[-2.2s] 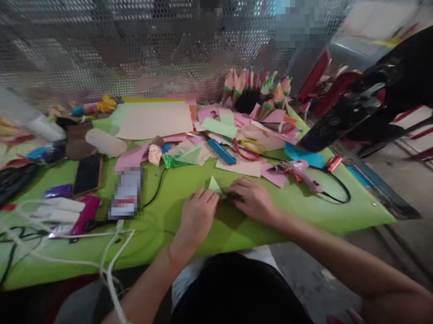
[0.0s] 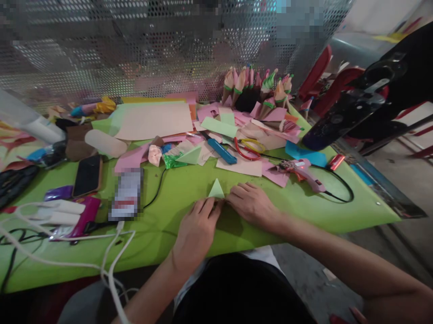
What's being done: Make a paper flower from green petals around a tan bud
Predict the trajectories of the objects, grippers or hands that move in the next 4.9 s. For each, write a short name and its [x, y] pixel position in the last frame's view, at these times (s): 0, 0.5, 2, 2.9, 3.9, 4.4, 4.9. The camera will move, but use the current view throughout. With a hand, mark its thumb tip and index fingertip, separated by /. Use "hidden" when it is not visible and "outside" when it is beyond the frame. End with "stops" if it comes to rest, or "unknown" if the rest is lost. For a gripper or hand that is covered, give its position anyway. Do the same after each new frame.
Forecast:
light green folded paper petal: [216, 191] [217, 189] [218, 187] [217, 187] [217, 181] stops
left hand: [213, 216]/[222, 202] [213, 211]/[222, 200] [215, 207]/[220, 189] [216, 214]/[221, 195] [215, 203]/[220, 186] [216, 197]/[221, 180] [215, 200]/[220, 185]
right hand: [228, 199]/[231, 205] [230, 199]/[227, 200] [232, 201]/[225, 196] [232, 195]/[225, 190] [229, 198]/[220, 189] [229, 198]/[220, 187] [228, 197]/[220, 184]

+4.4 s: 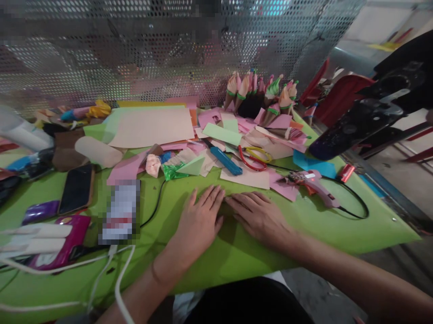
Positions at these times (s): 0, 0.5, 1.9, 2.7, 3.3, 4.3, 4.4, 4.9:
left hand: [221, 212]/[226, 192] [220, 217]/[225, 199] [222, 205]/[222, 186] [223, 206]/[221, 188] [220, 204]/[223, 186] [222, 202]/[222, 186] [222, 204]/[223, 188] [219, 200]/[222, 187]
right hand: [235, 212]/[225, 200] [235, 211]/[225, 197] [229, 208]/[227, 194] [232, 209]/[226, 196] [233, 206]/[227, 194] [234, 206]/[227, 194] [233, 207]/[226, 195] [231, 199]/[227, 194]

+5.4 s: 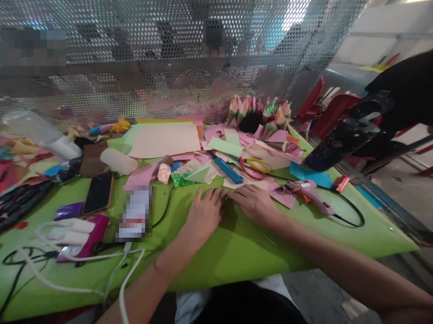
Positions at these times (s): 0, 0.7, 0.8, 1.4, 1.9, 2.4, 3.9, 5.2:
left hand: [221, 207]/[226, 192] [221, 196]/[224, 194] [222, 197]/[224, 194] [222, 196]/[224, 196] [222, 196]/[225, 195] [220, 197]/[224, 196] [225, 201]/[225, 203] [224, 202]/[225, 204]
right hand: [235, 199]/[228, 196] [239, 203]/[229, 201] [238, 202]/[228, 200] [238, 202]/[227, 198] [239, 199]/[228, 196] [238, 197]/[231, 195] [234, 199]/[235, 199] [235, 195]/[236, 201]

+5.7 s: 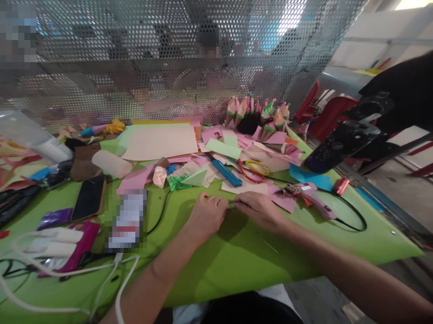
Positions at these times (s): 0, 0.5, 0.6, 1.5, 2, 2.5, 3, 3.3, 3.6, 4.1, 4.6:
right hand: [234, 204]/[236, 210] [235, 203]/[240, 212] [235, 201]/[237, 209] [233, 205]/[233, 206] [235, 204]/[235, 209] [234, 203]/[229, 199] [233, 204]/[234, 207] [235, 203]/[231, 205] [235, 204]/[228, 200] [235, 205]/[230, 203] [234, 205]/[235, 207]

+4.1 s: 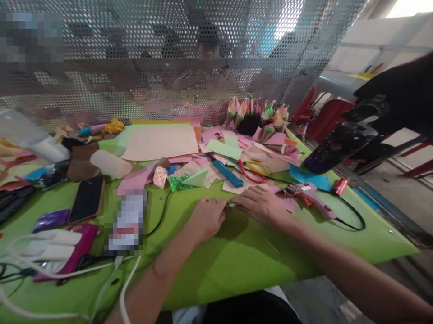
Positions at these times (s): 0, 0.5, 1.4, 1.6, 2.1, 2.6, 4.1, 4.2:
light green folded paper petal: [231, 204] [231, 206] [225, 200] [218, 192] [223, 195] [229, 197] [230, 205] [230, 203]
thin yellow pencil: hidden hidden [238, 201] [234, 192] [241, 197] [247, 193] hidden hidden
left hand: [226, 207]/[225, 211] [225, 209]/[225, 211] [226, 203]/[223, 202] [217, 194]/[216, 196] [220, 192]/[223, 195] [220, 191]/[221, 184] [222, 200]/[223, 206] [215, 193]/[217, 195]
right hand: [237, 205]/[231, 203] [235, 205]/[236, 207] [238, 202]/[231, 196] [248, 193]/[240, 192] [239, 197]/[230, 186] [238, 193]/[237, 196] [233, 204]/[236, 208] [234, 201]/[237, 205]

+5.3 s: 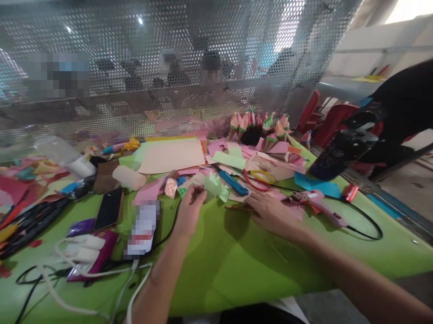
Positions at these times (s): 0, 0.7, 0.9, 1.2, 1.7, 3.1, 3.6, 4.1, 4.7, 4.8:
light green folded paper petal: [212, 186] [235, 211] [238, 213] [238, 219] [237, 211] [231, 208] [234, 219] [230, 221] stops
thin yellow pencil: [238, 206] [259, 200] [262, 201] [262, 202] [254, 204] hidden [242, 232] hidden hidden hidden
left hand: [207, 190]/[203, 192] [238, 209]/[230, 210] [240, 214]/[233, 216] [239, 213]/[236, 214] [237, 208]/[227, 209] [238, 215]/[232, 210] [234, 228]/[236, 218] [226, 239]/[233, 232] [223, 244]/[232, 239] [224, 243]/[232, 239]
right hand: [256, 212]/[246, 209] [242, 213]/[233, 196] [243, 213]/[241, 203] [241, 215]/[240, 208] [240, 214]/[238, 199] [252, 221]/[230, 215] [246, 230]/[240, 233] [244, 233]/[237, 231] [247, 244]/[241, 241] [246, 245]/[241, 241]

